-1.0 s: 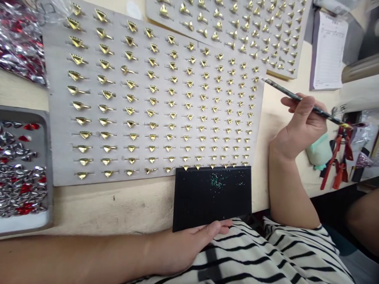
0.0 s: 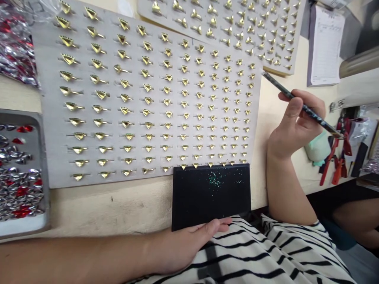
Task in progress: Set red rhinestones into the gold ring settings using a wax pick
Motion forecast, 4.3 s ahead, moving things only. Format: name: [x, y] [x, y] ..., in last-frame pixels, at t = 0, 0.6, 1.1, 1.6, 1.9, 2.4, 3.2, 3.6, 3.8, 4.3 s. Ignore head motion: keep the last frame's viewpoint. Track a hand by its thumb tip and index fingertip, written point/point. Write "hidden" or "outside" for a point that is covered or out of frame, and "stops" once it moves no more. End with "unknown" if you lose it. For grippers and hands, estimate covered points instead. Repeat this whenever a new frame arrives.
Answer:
black wax pick pencil: [301, 104] [296, 110] stops
right hand: [301, 102]/[295, 95] [295, 107]/[290, 99] [294, 107]/[288, 100] [292, 109]/[289, 100] [289, 110]/[287, 101] stops

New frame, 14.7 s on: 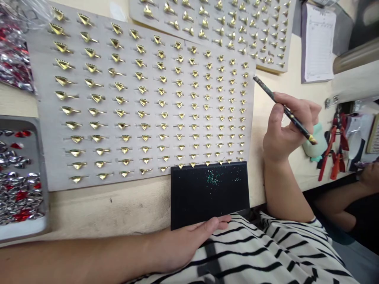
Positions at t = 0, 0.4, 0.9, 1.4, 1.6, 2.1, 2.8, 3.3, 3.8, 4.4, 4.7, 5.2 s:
black wax pick pencil: [284, 110] [284, 110] [287, 110] [287, 107] [288, 109] [289, 110] [306, 112] [267, 182] [261, 194] [352, 148] [350, 126] [341, 102]
black pad with tiny green rhinestones: [210, 193] [209, 193] [210, 194] [211, 194] [210, 194] [211, 194] [212, 199] [215, 205] [216, 205] [307, 127] [329, 99] [312, 79]
left hand: [219, 214]/[232, 226] [219, 214]/[232, 223] [220, 215]/[231, 221] [219, 216]/[231, 225] [219, 218]/[232, 226] [219, 215]/[231, 224] [219, 225]/[229, 236] [218, 231]/[226, 240] [221, 238]/[225, 239] [227, 249]/[228, 218] [228, 248]/[228, 220] [223, 235]/[228, 218]
right hand: [280, 107]/[277, 97] [279, 107]/[277, 98] [282, 106]/[279, 98] [282, 107]/[281, 96] [282, 107]/[282, 96] [285, 109]/[283, 98] [295, 119]/[296, 96] [240, 222]/[249, 187] [237, 227]/[246, 198] [291, 156]/[326, 141] [308, 123]/[339, 118] [310, 98]/[319, 98]

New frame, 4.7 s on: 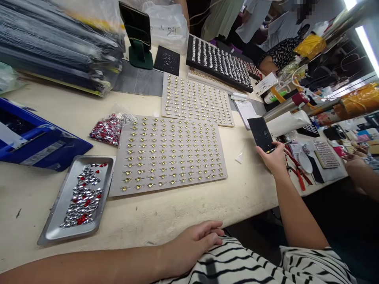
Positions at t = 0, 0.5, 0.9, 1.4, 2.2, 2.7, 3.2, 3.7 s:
black wax pick pencil: [278, 147] [272, 136] [269, 134] [257, 152] [243, 160] [236, 163] stops
black pad with tiny green rhinestones: [261, 135] [253, 126] stops
grey foam board of gold rings: [172, 152] [172, 152] [172, 152] [172, 152] [172, 152] [172, 152] [172, 152] [183, 147]
left hand: [221, 234]/[223, 225] [216, 223]/[223, 225] [220, 226]/[229, 222] [198, 214]/[206, 191] [117, 191]/[109, 161] [117, 173]/[112, 147] [116, 155]/[113, 134] [114, 145]/[114, 128]
right hand: [257, 148]/[274, 144] [256, 135]/[262, 135] [250, 136]/[263, 132] [235, 161]/[247, 153] [232, 167]/[236, 159] [226, 170]/[230, 162] stops

